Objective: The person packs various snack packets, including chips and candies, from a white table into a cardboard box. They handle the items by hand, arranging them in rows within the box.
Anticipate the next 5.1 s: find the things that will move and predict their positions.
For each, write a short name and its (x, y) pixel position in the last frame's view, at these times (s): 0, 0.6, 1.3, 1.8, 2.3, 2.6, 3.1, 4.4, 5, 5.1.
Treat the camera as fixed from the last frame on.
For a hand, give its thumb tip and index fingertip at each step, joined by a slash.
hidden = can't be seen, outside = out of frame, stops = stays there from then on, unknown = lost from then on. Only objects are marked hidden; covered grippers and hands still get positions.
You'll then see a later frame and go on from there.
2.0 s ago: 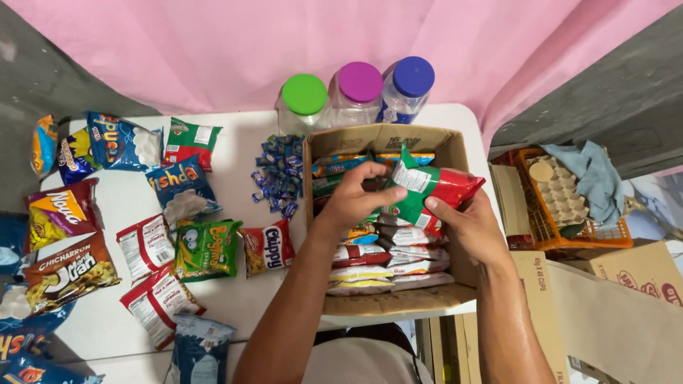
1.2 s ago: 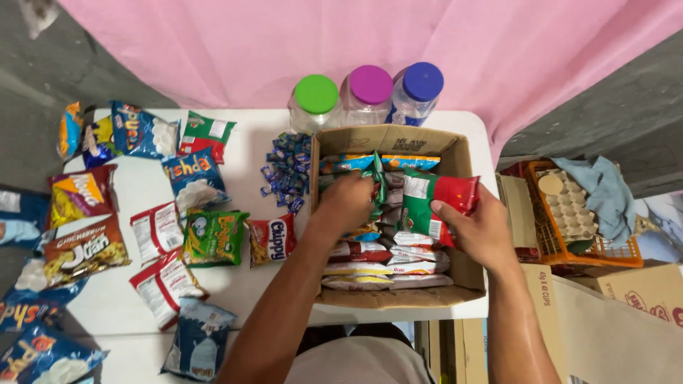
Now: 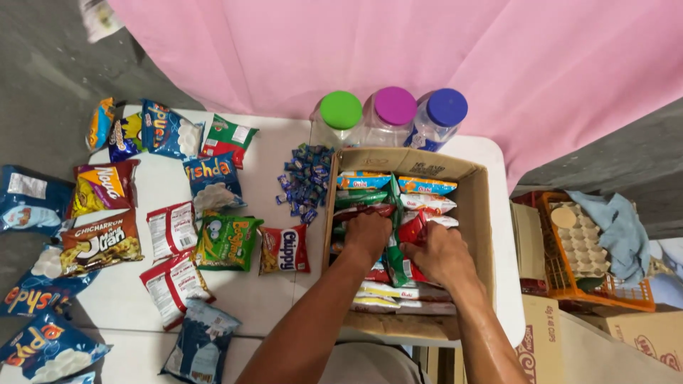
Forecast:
red and green snack packet: (408, 241) (410, 244) (412, 246) (398, 238) (399, 233) (399, 239) (394, 235) hidden hidden hidden
left hand: (379, 228)/(377, 233) (378, 224)/(386, 202) (389, 263)/(383, 265) (387, 243)/(379, 250) (382, 247)/(385, 252) (383, 248)/(384, 251) (380, 249)/(383, 253) (373, 254)/(374, 254) (341, 235)/(340, 229) (323, 230)/(320, 224)
right hand: (404, 245)/(424, 238) (408, 245)/(428, 239) (409, 247)/(434, 241) (391, 246)/(411, 240) (393, 247)/(417, 229) (395, 253)/(424, 234) (389, 260)/(400, 254) (382, 260)/(392, 252) (343, 228)/(347, 224) (321, 220)/(327, 217)

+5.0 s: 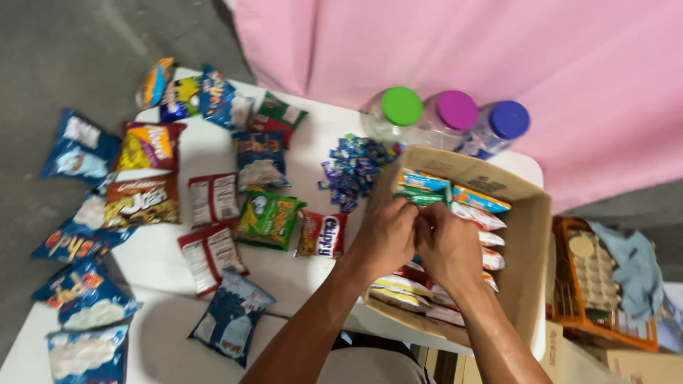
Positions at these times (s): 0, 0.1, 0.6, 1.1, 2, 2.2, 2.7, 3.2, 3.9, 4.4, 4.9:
red Chippy snack packet: (321, 235) (321, 235) (321, 235) (328, 235) (315, 197) (399, 221) (480, 272) (490, 296) (485, 285) (463, 226) (328, 226)
left hand: (413, 226)/(414, 221) (399, 218)/(397, 211) (323, 221)/(310, 208) (330, 245)/(302, 216) (307, 218)/(270, 189) (380, 241)/(365, 204) (457, 261)/(462, 220) (444, 297)/(445, 296) (425, 270)/(426, 272) (435, 218)/(433, 196) (313, 228)/(313, 214)
right hand: (419, 220)/(421, 217) (401, 207)/(405, 206) (327, 198)/(330, 195) (326, 205)/(334, 205) (325, 210)/(322, 193) (399, 242)/(397, 216) (482, 280)/(491, 263) (493, 285)/(523, 294) (489, 285)/(512, 281) (462, 229)/(480, 203) (326, 218)/(324, 216)

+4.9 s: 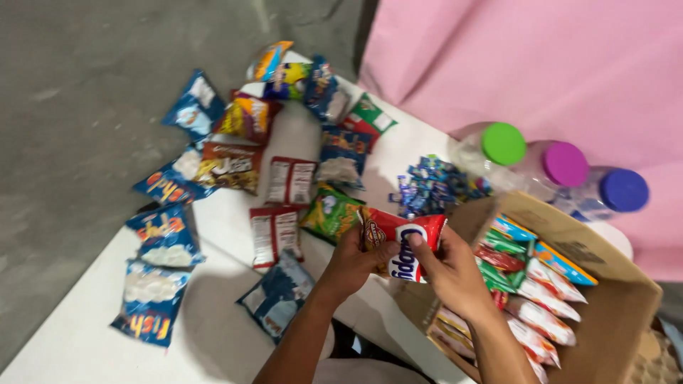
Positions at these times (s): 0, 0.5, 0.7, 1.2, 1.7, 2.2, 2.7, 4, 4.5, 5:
red Chippy snack packet: (401, 245) (359, 233) (386, 231) (475, 270) (502, 305) (462, 335) (448, 325) (509, 224) (522, 224) (522, 224)
left hand: (395, 244)/(394, 230) (342, 223)/(337, 208) (369, 221)/(359, 214) (475, 264)/(468, 240) (491, 305)/(494, 273) (466, 277)/(490, 273) (475, 283)/(486, 271) (427, 263)/(429, 240) (345, 234)/(337, 216) (329, 217)/(299, 194)
right hand: (412, 239)/(407, 235) (363, 233)/(373, 213) (386, 251)/(402, 212) (497, 298)/(513, 264) (537, 333)/(552, 298) (489, 358)/(486, 320) (469, 357)/(471, 326) (525, 231)/(534, 203) (369, 213)/(368, 190) (337, 234)/(337, 212)

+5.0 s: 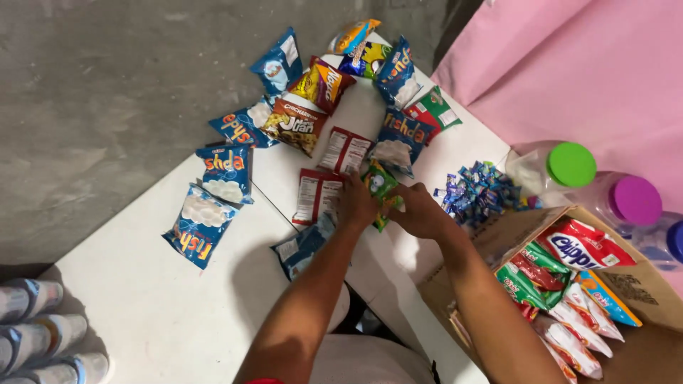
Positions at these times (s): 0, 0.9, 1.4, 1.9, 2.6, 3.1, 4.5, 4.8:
bright green Oishi snack packet: (381, 192) (428, 170) (543, 217) (627, 292) (617, 326) (625, 298) (622, 284) (625, 284)
left hand: (378, 201)/(354, 171) (399, 163)/(418, 161) (506, 199)/(535, 198) (620, 282)/(621, 237) (590, 329)/(613, 298) (565, 306)/(566, 294) (552, 306)/(548, 292) (559, 303)/(552, 292)
right hand: (386, 215)/(389, 196) (460, 187)/(466, 165) (596, 252)/(591, 230) (657, 325)/(675, 301) (652, 357)/(679, 325) (647, 314)/(680, 292) (614, 279)/(682, 288) (606, 270)/outside

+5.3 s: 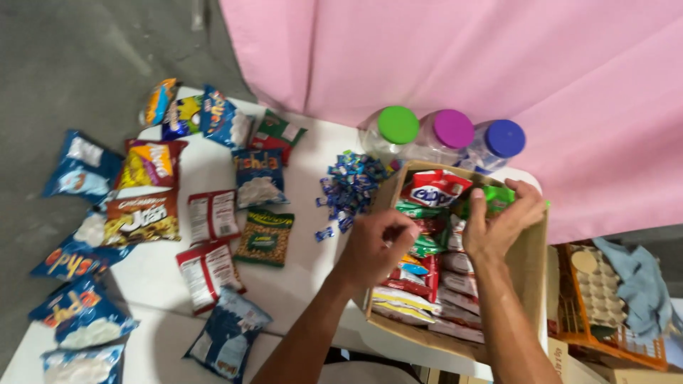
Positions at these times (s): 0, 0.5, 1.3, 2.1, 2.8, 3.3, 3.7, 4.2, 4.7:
blue Fishda snack bag: (227, 333) (227, 333) (239, 318) (241, 312) (223, 269) (309, 233) (392, 245) (422, 237) (403, 234)
left hand: (414, 231)/(413, 232) (303, 248)/(300, 252) (204, 306)/(195, 303) (225, 343)/(189, 314) (220, 299)/(218, 261) (282, 257)/(283, 216) (386, 243)/(376, 215) (411, 246)/(403, 220) (398, 248)/(385, 228)
right hand: (476, 190)/(509, 180) (328, 206)/(333, 196) (212, 292)/(210, 273) (234, 291)/(233, 266) (215, 246)/(212, 238) (318, 248)/(315, 204) (411, 267)/(420, 226) (469, 276)/(475, 232) (433, 270)/(435, 250)

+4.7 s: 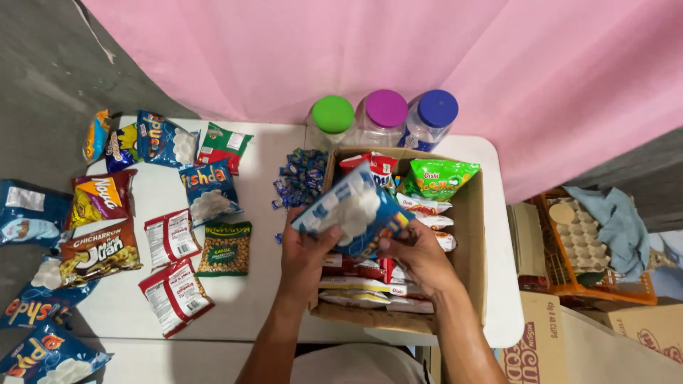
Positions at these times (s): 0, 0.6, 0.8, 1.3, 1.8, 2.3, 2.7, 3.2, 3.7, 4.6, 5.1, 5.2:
red Chippy snack packet: (370, 165) (380, 176) (376, 220) (417, 292) (417, 292) (417, 292) (417, 292) (417, 292) (417, 292) hidden hidden hidden
bright green Oishi snack packet: (440, 178) (440, 178) (440, 178) (440, 178) (440, 178) (425, 170) (428, 187) (357, 260) stops
blue Fishda snack bag: (353, 214) (314, 186) (310, 178) (374, 167) (370, 161) stops
blue Fishda snack bag: (209, 191) (209, 191) (209, 191) (209, 191) (209, 191) (209, 191) (209, 191) (209, 191) (209, 191) (209, 191) (219, 185) (224, 190)
left hand: (334, 229)/(321, 212) (285, 208)/(272, 195) (279, 204)/(267, 193) (362, 214)/(353, 198) (343, 216)/(336, 213) (344, 224)/(342, 224) (347, 225)/(345, 225) (306, 234)/(307, 239) (251, 249)/(252, 253) (185, 221)/(182, 218) (214, 187)/(205, 193) (215, 183)/(203, 201)
right hand: (382, 243)/(382, 223) (372, 182)/(381, 168) (382, 224)/(386, 223) (404, 183)/(411, 161) (390, 165)/(392, 134) (405, 172)/(426, 123) (449, 204)/(450, 179) (371, 285)/(364, 259) (280, 264)/(280, 239) (203, 215)/(211, 193) (229, 205)/(240, 196) (225, 201)/(236, 202)

